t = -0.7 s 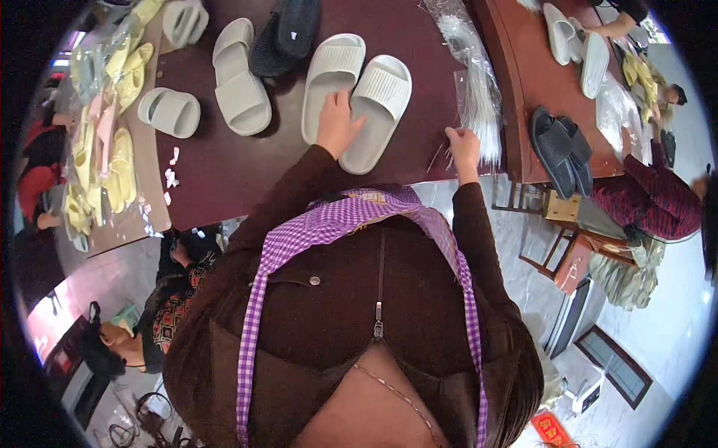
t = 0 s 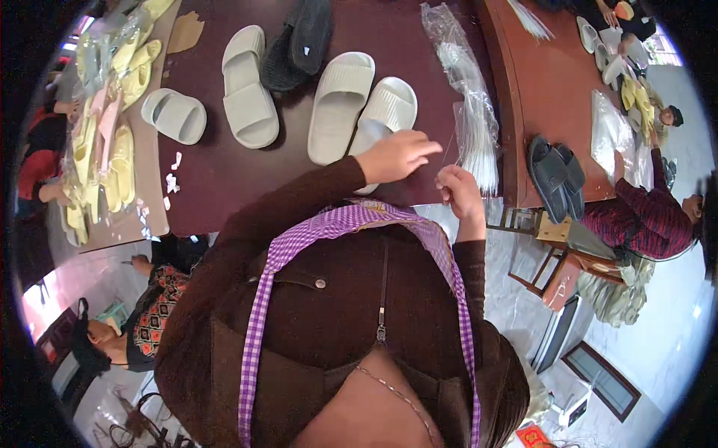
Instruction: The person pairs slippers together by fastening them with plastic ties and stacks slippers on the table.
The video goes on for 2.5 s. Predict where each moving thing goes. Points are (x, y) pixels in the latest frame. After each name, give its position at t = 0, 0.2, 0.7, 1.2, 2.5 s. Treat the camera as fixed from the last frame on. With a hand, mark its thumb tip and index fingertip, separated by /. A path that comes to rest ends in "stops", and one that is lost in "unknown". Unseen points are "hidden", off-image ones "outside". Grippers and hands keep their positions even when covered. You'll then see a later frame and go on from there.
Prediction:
clear bag of white plastic ties: (470, 103) (470, 103) (452, 93) (463, 87) (462, 94)
thin plastic tie: (445, 155) (440, 159) (434, 130) hidden hidden
left hand: (422, 157)/(431, 145) (431, 167)/(441, 160) (423, 148)/(423, 148) (372, 139)/(374, 142) (344, 192)/(342, 188)
right hand: (442, 175)/(442, 179) (445, 176)/(447, 182) (463, 108)/(474, 97) (470, 96)/(483, 85) (373, 178)/(377, 195)

